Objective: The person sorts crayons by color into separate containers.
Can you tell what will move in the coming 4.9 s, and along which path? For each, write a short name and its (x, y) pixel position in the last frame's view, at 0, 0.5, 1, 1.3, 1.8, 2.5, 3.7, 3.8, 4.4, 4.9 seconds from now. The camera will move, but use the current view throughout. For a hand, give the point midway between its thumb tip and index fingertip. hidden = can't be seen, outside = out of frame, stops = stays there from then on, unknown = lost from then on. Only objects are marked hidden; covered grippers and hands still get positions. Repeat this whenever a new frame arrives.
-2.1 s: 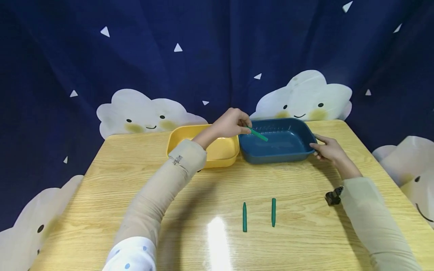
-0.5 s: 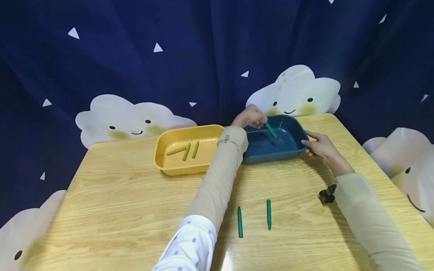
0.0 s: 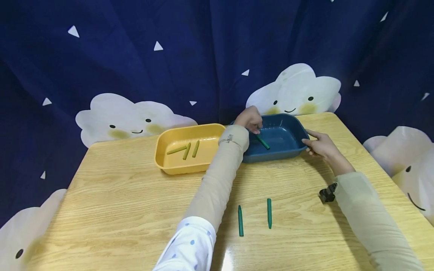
green crayon: (241, 221) (241, 221) (241, 221) (241, 221) (241, 221) (250, 203) (273, 143) (273, 138) (282, 119) (284, 111)
left hand: (263, 125) (274, 126) (265, 174) (250, 201) (239, 209) (242, 194) (262, 140) (262, 136) (271, 116) (273, 108)

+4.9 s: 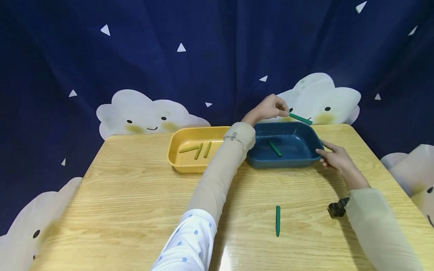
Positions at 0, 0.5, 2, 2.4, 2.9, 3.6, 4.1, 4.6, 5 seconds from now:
green crayon: (300, 119) (293, 133) hidden (281, 145) stops
green crayon: (278, 221) (278, 221) (278, 221) (278, 221) (278, 221) (276, 221) (285, 203) (296, 139) (300, 118)
left hand: (289, 114) (284, 127) (288, 153) (278, 172) (276, 200) (276, 209) (279, 192) (285, 135) (289, 116)

